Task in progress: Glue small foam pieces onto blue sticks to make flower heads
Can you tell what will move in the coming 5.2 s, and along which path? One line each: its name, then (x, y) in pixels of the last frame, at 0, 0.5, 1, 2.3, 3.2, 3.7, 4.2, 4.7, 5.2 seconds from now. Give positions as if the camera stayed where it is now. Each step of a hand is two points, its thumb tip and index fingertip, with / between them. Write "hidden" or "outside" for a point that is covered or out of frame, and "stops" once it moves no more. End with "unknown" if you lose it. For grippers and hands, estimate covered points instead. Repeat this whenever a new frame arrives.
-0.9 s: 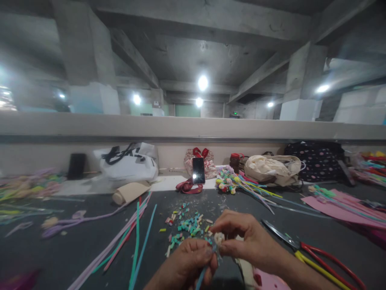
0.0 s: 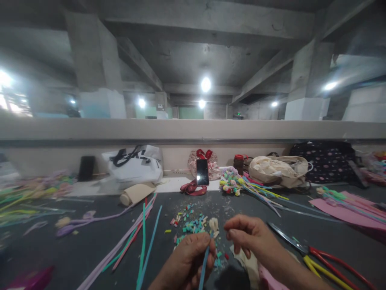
blue stick with cream flower head: (206, 260) (206, 270) (207, 269) (209, 271) (213, 266) (216, 278) (213, 271) (203, 270) (209, 263)
left hand: (213, 238)/(215, 253) (216, 256)/(216, 272) (218, 254)/(218, 267) (219, 249)/(219, 272) (224, 259)/(216, 262) (225, 271)/(222, 270) (224, 260)/(218, 262) (218, 246)/(205, 249) (211, 238)/(207, 244)
right hand: (228, 234)/(224, 230) (228, 265)/(214, 238) (222, 257)/(214, 243) (227, 234)/(215, 240) (228, 251)/(221, 237) (233, 253)/(221, 242) (234, 237)/(224, 229) (206, 272)/(198, 270) (207, 250)/(204, 261)

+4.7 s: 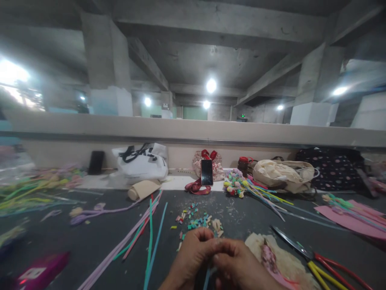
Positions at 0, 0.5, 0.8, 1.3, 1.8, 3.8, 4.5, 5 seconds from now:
blue stick with cream flower head: (210, 264) (216, 259) (217, 259) (216, 261) (216, 263) (171, 284) (166, 283) (170, 282)
left hand: (225, 243)/(212, 245) (218, 235)/(213, 241) (219, 234)/(215, 241) (222, 236)/(216, 244) (226, 242)/(218, 246) (185, 230)/(180, 238) (177, 227)/(177, 231) (183, 232)/(182, 239)
right hand: (213, 267)/(205, 264) (214, 246)/(211, 257) (214, 248)/(214, 258) (222, 232)/(219, 230) (225, 225)/(219, 223) unknown

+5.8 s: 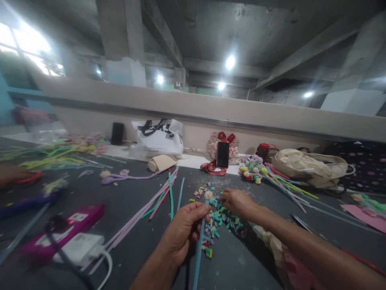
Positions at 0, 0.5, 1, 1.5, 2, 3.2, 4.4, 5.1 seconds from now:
blue stick with cream flower head: (200, 242) (201, 243) (203, 243) (204, 246) (201, 243) (206, 244) (249, 242) (251, 245)
small light blue foam piece: hidden hidden hidden hidden hidden (226, 208) (257, 219) (257, 220)
left hand: (210, 206)/(207, 218) (212, 207)/(209, 219) (214, 209)/(210, 221) (214, 210)/(211, 222) (211, 207)/(208, 218) (216, 212)/(213, 225) (257, 216)/(253, 226) (260, 221)/(253, 231)
right hand: (225, 203)/(223, 205) (233, 211)/(228, 212) (232, 213)/(230, 212) (237, 219)/(231, 221) (225, 216)/(219, 218) (235, 212)/(228, 213) (261, 222)/(261, 229) (261, 219)/(259, 226)

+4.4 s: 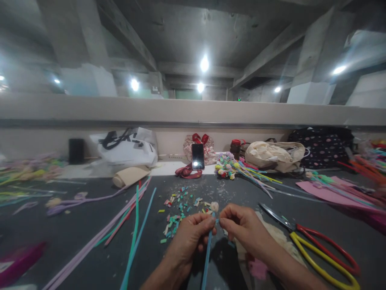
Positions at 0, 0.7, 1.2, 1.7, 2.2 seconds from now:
left hand: (216, 217)/(214, 228) (218, 222)/(213, 233) (220, 223)/(218, 236) stops

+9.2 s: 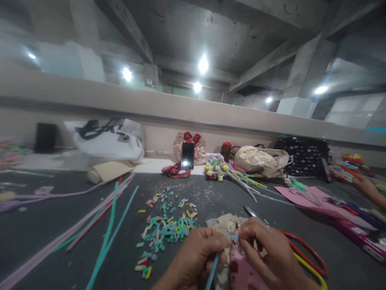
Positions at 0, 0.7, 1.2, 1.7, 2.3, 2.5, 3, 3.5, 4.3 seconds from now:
blue stick with cream flower head: (215, 263) (214, 272) (213, 275) (213, 276) (213, 277) (213, 277) (210, 270) (211, 260) (211, 262)
small light blue foam piece: (234, 238) (235, 249) (235, 251) (235, 252) (235, 254) (235, 254) (232, 238) (228, 229) (229, 232)
left hand: (230, 241)/(226, 258) (229, 260)/(229, 271) (229, 262)/(230, 273) (227, 263)/(231, 273) (227, 266)/(228, 275) (227, 265)/(230, 276) (228, 255)/(226, 265) (227, 238)/(225, 246) (225, 242)/(224, 251)
right hand: (247, 241)/(246, 249) (242, 240)/(242, 252) (242, 245)/(243, 254) (243, 245)/(243, 254) (242, 248)/(243, 257) (242, 248)/(243, 257) (254, 236)/(242, 236) (249, 238)/(238, 227) (243, 240)/(230, 235)

